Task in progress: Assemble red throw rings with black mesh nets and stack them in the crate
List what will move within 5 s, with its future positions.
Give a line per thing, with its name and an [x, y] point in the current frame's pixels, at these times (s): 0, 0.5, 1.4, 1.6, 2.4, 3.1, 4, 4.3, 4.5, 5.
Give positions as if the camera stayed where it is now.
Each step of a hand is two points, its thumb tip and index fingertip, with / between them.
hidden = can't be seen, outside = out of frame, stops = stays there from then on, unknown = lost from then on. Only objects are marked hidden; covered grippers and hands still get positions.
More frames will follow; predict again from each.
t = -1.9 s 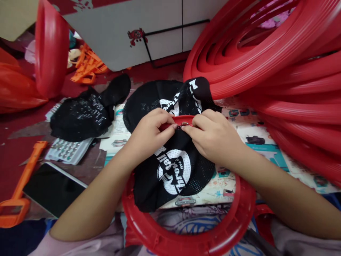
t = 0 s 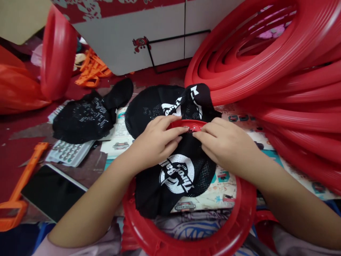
red plastic ring with pegs: [190, 191] [186, 181] [195, 190] stops
black mesh net with Throw Ball logo: [175, 173] [169, 167] [176, 183] stops
left hand: [177, 138]/[188, 130] [161, 130]/[162, 116] [174, 133]/[173, 135] [175, 131]/[173, 134] [172, 128]/[171, 133] [169, 132]/[169, 135] [177, 135]/[189, 134] [176, 135]/[188, 131] [176, 134]/[187, 130] [175, 136]/[184, 126]
right hand: [202, 139]/[197, 139] [199, 145]/[199, 144] [200, 143]/[187, 144] [199, 142]/[190, 142] [195, 137]/[189, 135] [197, 140]/[191, 138] [200, 131]/[198, 137] [200, 129]/[199, 136] [200, 129]/[197, 134] [201, 141]/[196, 141]

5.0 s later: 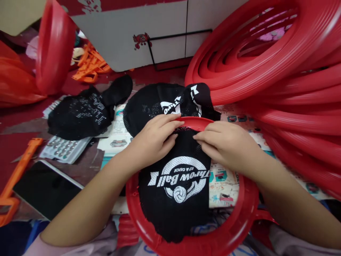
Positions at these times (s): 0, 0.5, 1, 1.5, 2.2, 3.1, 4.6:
red plastic ring with pegs: [192, 189] [184, 191] [181, 194] [181, 193] [181, 195] [186, 191] [192, 179]
black mesh net with Throw Ball logo: [175, 181] [170, 187] [168, 190] [169, 189] [169, 191] [173, 186] [179, 178]
left hand: [174, 134]/[183, 124] [167, 136]/[168, 118] [178, 134]/[176, 138] [176, 131]/[173, 136] [176, 131]/[174, 135] [181, 142]/[190, 131] [166, 133]/[166, 117]
right hand: [200, 140]/[195, 139] [199, 149]/[190, 148] [195, 141]/[187, 140] [194, 139]/[188, 137] [202, 146]/[196, 145] [202, 128]/[194, 127] [203, 152]/[203, 150]

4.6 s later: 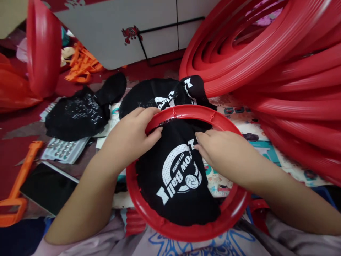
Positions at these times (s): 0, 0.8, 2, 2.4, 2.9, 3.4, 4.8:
red plastic ring with pegs: [189, 174] [189, 181] [189, 181] [189, 181] [189, 183] [186, 189] [189, 184]
black mesh net with Throw Ball logo: [176, 173] [181, 181] [181, 179] [181, 180] [181, 181] [180, 190] [183, 184]
left hand: [161, 130]/[161, 114] [171, 129]/[171, 127] [167, 122]/[165, 127] [167, 123]/[165, 128] [162, 113]/[166, 116] [175, 134]/[177, 130] [180, 140]/[185, 123]
right hand: [199, 146]/[200, 144] [194, 133]/[182, 126] [193, 135]/[183, 130] [193, 135]/[183, 129] [196, 135]/[188, 133] [192, 141]/[184, 140] [198, 126]/[197, 130]

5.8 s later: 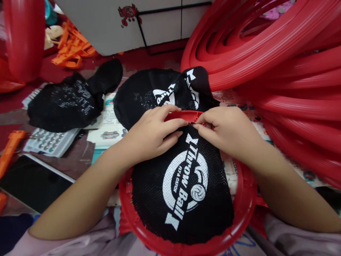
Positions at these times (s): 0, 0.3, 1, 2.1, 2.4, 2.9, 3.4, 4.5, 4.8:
red plastic ring with pegs: [188, 185] [184, 176] [190, 181] [192, 184] [192, 182] [191, 182] [191, 184] [187, 186] [187, 188]
black mesh net with Throw Ball logo: [183, 184] [180, 178] [188, 183] [188, 183] [189, 180] [188, 180] [189, 183] [186, 184] [186, 185]
left hand: [178, 132]/[186, 124] [166, 124]/[172, 115] [176, 131]/[181, 121] [175, 124]/[172, 126] [171, 117]/[169, 122] [170, 117]/[167, 122] [178, 126]/[181, 110] [179, 121]/[174, 127] [178, 121]/[177, 124]
right hand: [197, 125]/[201, 130] [208, 136]/[212, 144] [192, 141]/[187, 132] [200, 128]/[183, 115] [201, 125]/[186, 130] [196, 128]/[186, 128] [204, 122]/[195, 113] [197, 121]/[188, 114] [198, 122]/[189, 114]

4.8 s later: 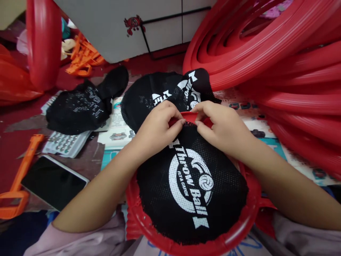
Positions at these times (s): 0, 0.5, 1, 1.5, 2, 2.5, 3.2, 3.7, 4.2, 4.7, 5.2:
red plastic ring with pegs: [193, 185] [195, 177] [201, 184] [199, 180] [199, 179] [197, 182] [196, 183] [196, 181] [195, 181] [194, 180] [189, 175]
black mesh net with Throw Ball logo: [191, 183] [193, 177] [198, 182] [197, 178] [197, 176] [196, 180] [195, 179] [194, 178] [194, 178] [193, 177] [187, 172]
left hand: [182, 121]/[181, 124] [171, 125]/[170, 116] [181, 122]/[180, 126] [175, 116]/[173, 122] [175, 115]/[182, 105] [187, 121]/[190, 120] [186, 126]/[190, 121] [185, 127]/[187, 120] [185, 128]/[187, 120] [185, 127]/[187, 120] [171, 121]/[171, 120]
right hand: [201, 122]/[192, 114] [210, 138]/[215, 145] [199, 125]/[206, 129] [201, 121]/[206, 127] [202, 118]/[204, 122] [199, 117]/[203, 121] [197, 117]/[204, 122] [202, 117]/[206, 123] [198, 114]/[205, 121] [196, 112]/[204, 118] [210, 131]/[215, 133]

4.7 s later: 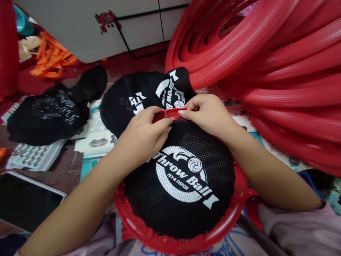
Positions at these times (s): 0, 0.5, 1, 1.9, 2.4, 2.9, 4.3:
red plastic ring with pegs: [181, 181] [175, 177] [177, 185] [182, 184] [180, 183] [180, 183] [178, 180]
black mesh net with Throw Ball logo: [180, 178] [173, 174] [175, 184] [179, 181] [177, 180] [178, 178] [176, 176]
left hand: [169, 128]/[172, 120] [153, 122]/[155, 122] [153, 126]/[147, 127] [170, 117]/[165, 123] [168, 119]/[166, 122] [170, 117]/[165, 122] [164, 116]/[160, 120]
right hand: [180, 112]/[188, 118] [194, 130]/[199, 131] [188, 134]/[188, 138] [192, 120]/[185, 118] [190, 120]/[186, 113] [192, 115]/[189, 105] [201, 118]/[199, 123]

